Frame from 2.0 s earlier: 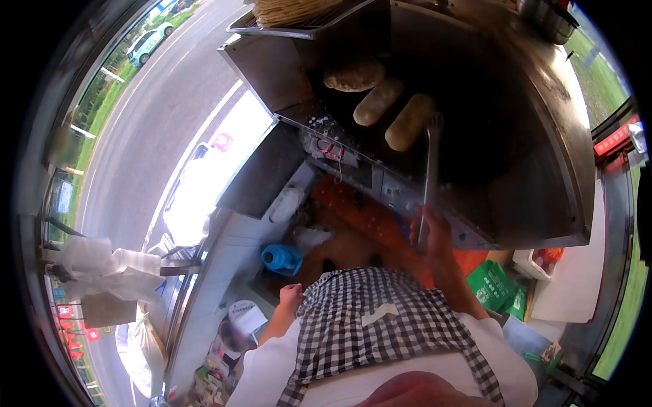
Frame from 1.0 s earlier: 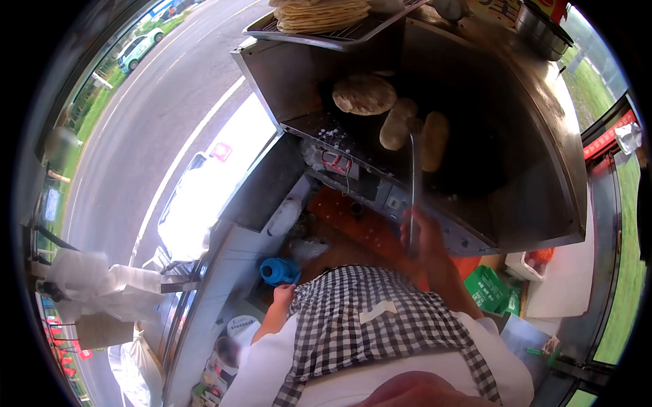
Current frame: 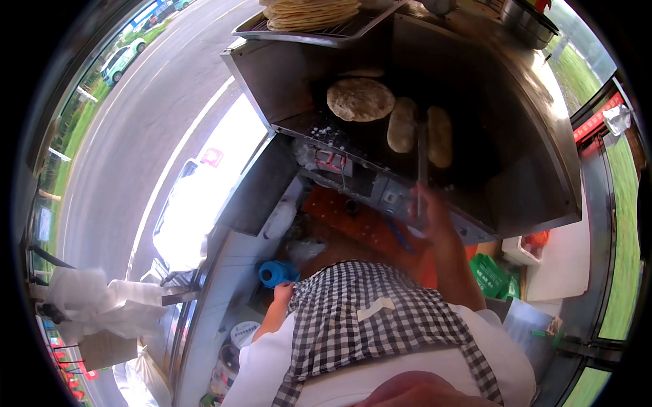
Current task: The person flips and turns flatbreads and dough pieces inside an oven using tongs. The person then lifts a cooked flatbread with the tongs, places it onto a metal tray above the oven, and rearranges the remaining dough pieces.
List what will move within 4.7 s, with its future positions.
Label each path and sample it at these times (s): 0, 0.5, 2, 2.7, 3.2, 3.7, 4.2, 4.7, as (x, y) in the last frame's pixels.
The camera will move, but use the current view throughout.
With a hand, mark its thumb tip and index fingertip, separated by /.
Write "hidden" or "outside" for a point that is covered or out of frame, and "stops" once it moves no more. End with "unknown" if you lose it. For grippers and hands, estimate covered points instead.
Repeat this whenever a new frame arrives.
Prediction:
long metal tongs: (422, 168) (430, 186) (449, 205) (423, 183) (410, 189) (409, 201) (412, 201) (414, 202)
round pale flatbread: (361, 100) (361, 100) (361, 100) (382, 123) (380, 129) (405, 136) (417, 137) (421, 138)
right hand: (423, 183)/(417, 193) (437, 208)/(429, 218) (442, 227)/(435, 234) (431, 197)/(422, 207) (425, 211)/(416, 219) (418, 227)/(409, 232) (412, 227)/(404, 231) (413, 229)/(406, 233)

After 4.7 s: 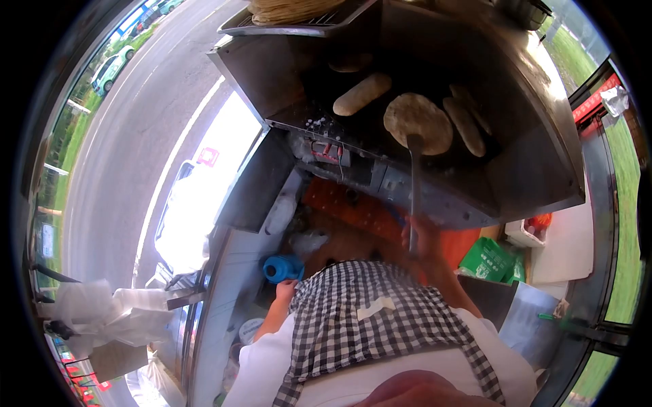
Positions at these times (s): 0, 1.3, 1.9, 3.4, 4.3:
long metal tongs: (415, 189) (452, 200) (419, 187) (405, 167) (433, 189)
round pale flatbread: (418, 124) (449, 117) stops
right hand: (415, 218)/(407, 221) (443, 224)/(433, 227) (419, 213)/(410, 217) (408, 189)/(400, 196) (431, 202)/(422, 206)

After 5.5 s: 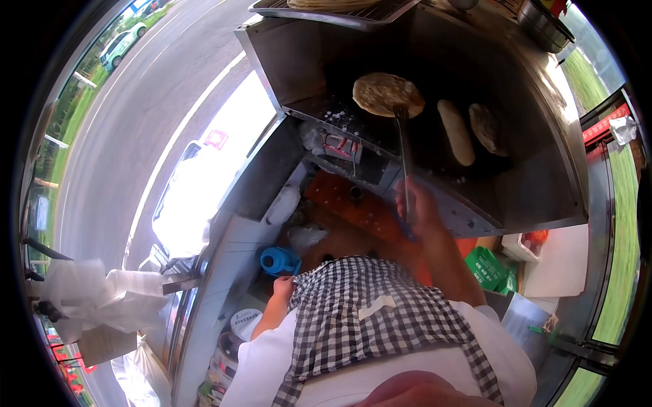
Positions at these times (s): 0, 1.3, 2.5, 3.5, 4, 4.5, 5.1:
long metal tongs: (405, 161) (407, 164) (462, 163) (439, 188) (441, 179) (472, 140) outside
round browned flatbread: (388, 96) (402, 107) (450, 101) (440, 124) (438, 114) (466, 57) outside
right hand: (411, 178)/(400, 188) (412, 179)/(402, 188) (474, 190)/(462, 187) (441, 206)/(432, 212) (443, 205)/(434, 209) (470, 181)/(461, 181) (479, 44)/(489, 42)

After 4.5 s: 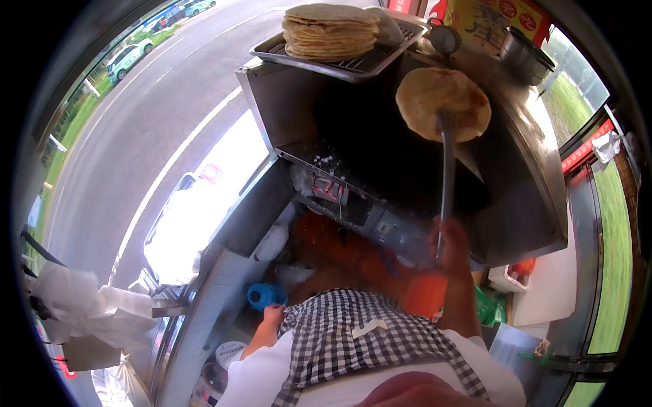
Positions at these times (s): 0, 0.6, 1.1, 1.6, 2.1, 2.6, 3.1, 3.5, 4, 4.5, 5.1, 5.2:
long metal tongs: (447, 183) (429, 47) (383, 23) (442, 40) (460, 144) (467, 175) (449, 177) (444, 180) (441, 191) (438, 194) stops
round browned flatbread: (443, 105) outside (331, 8) stops
left hand: (286, 306)/(283, 307) (281, 315)/(280, 317) (279, 318)/(279, 319) (278, 317)/(277, 319) (283, 314)/(281, 316) stops
right hand: (445, 222)/(437, 222) (454, 93)/(464, 90) (417, 59)/(428, 46) (461, 106)/(481, 78) (456, 193)/(449, 180) (467, 211)/(442, 197) (442, 217)/(424, 206) (430, 223)/(420, 214) (426, 221)/(420, 222) (425, 218)/(416, 223) stops

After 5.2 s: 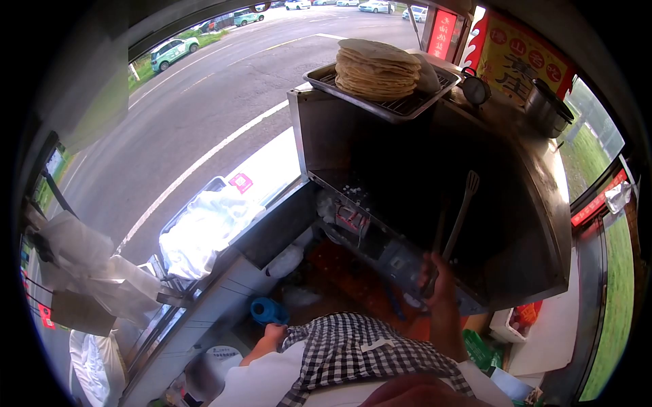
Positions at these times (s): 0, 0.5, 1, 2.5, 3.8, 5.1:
long metal tongs: (450, 234) (448, 234) (447, 235) (443, 235) (434, 228) (465, 242)
left hand: (288, 327)/(285, 328) (288, 326)/(285, 328) (288, 327)/(285, 329) (288, 328)/(284, 329) (287, 332)/(286, 335) (301, 338)/(300, 341)

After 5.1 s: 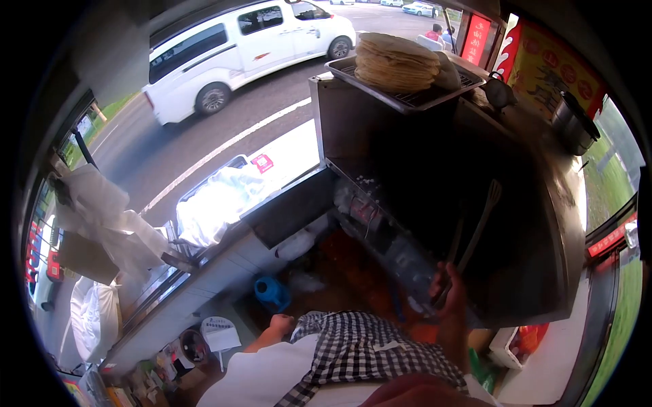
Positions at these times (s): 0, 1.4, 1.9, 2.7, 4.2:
long metal tongs: (467, 244) (423, 238) (422, 235) (420, 230) (423, 229)
left hand: (293, 319)/(292, 322) (273, 306)/(272, 307) stops
right hand: (451, 265)/(442, 266) (403, 267)/(399, 268) unknown

